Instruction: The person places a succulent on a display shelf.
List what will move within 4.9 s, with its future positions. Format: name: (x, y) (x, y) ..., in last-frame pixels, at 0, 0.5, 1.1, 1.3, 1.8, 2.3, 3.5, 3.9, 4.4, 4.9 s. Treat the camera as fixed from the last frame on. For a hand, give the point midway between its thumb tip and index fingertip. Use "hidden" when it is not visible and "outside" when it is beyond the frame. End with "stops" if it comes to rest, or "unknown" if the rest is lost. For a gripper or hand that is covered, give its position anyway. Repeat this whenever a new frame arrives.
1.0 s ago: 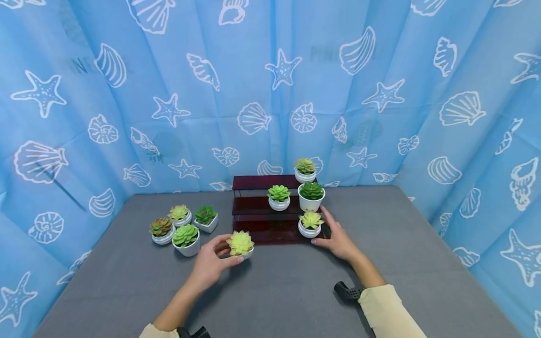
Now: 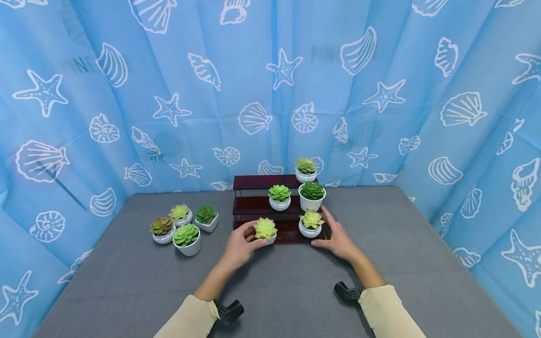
lime succulent in square white pot: (266, 232) (272, 227) (278, 225) stops
left hand: (267, 229) (272, 227) (277, 226) (278, 226) (272, 225) (248, 220) (193, 227) (190, 232) (188, 236) (194, 240)

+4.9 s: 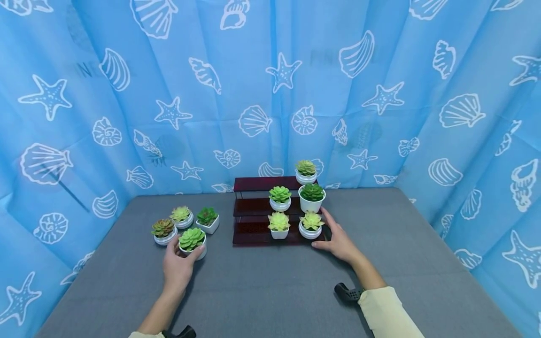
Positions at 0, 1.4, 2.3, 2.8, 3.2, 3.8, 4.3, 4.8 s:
green succulent in tall round white pot: (193, 244) (234, 237) (246, 227) stops
left hand: (195, 241) (238, 232) (249, 224) (248, 222) (246, 224) (224, 228) (207, 227) (208, 227)

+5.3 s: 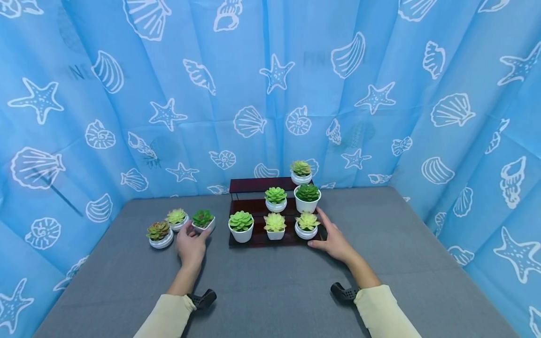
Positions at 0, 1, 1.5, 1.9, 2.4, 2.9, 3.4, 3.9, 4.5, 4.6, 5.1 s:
dark green succulent in square white pot: (203, 222) (214, 210) (222, 203) (232, 202) (236, 200) (239, 199) stops
left hand: (205, 226) (215, 212) (224, 205) (232, 203) (236, 201) (238, 201) (241, 200) (241, 200) (228, 210) (226, 211) (210, 219)

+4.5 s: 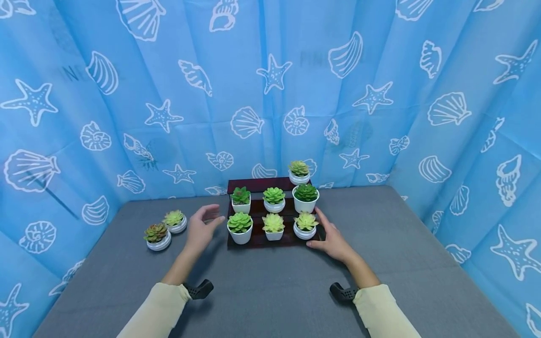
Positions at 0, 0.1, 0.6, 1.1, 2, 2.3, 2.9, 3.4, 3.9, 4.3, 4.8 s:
reddish succulent in round white pot: (157, 237) (157, 237) (157, 237) (157, 237) (157, 237) (157, 237) (157, 237) (153, 237) (147, 228) (150, 213) (164, 200)
left hand: (226, 211) (224, 212) (208, 220) (188, 223) (160, 231) (158, 235) (159, 239) (154, 239) (149, 228) (152, 214) (168, 199)

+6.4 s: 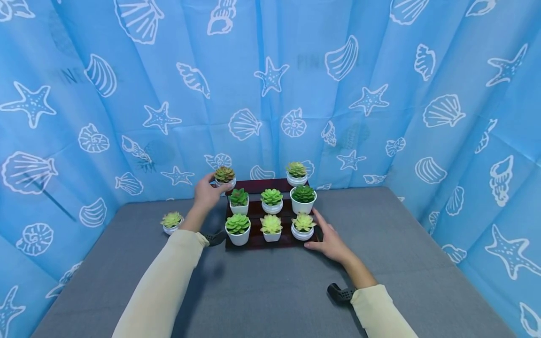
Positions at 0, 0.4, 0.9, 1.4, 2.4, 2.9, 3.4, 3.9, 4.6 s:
reddish succulent in round white pot: (225, 178) (228, 179) (231, 178) (238, 178) (250, 177) (259, 178) (265, 178) stops
left hand: (229, 178) (232, 178) (232, 180) (236, 180) (248, 179) (256, 181) (263, 183) (265, 185) (249, 180)

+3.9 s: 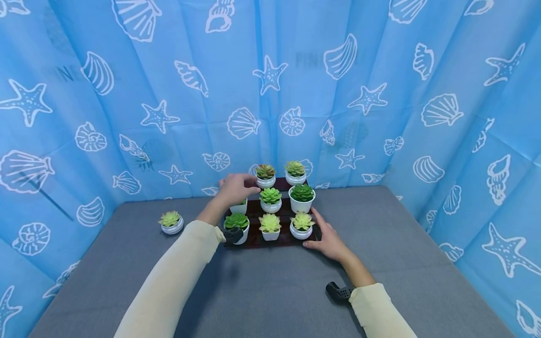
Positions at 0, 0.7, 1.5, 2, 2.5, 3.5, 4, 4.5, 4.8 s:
left hand: (264, 184) (248, 179) (206, 186) (187, 195) (172, 202) (176, 221) stops

